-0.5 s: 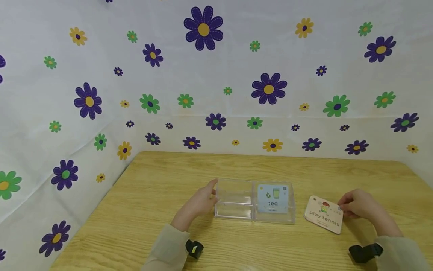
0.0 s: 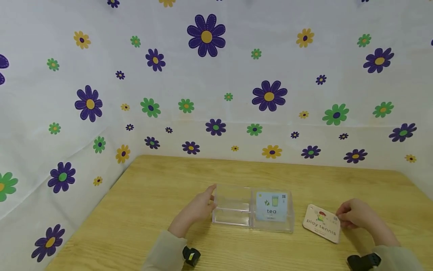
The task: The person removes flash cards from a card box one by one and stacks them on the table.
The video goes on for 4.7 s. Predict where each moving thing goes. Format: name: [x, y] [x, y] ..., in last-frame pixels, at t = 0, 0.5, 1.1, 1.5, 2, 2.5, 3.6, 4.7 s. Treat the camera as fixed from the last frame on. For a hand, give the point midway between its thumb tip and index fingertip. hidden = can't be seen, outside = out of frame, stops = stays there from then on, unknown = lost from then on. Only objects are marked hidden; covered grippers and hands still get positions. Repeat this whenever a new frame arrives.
light blue tea flash card: [271, 206] [271, 206] [271, 206] [271, 206] [271, 206] [271, 211] [303, 201] [322, 213]
right hand: [325, 212] [324, 207] [298, 193] [285, 189] [274, 193] [273, 199] [307, 189] [324, 200]

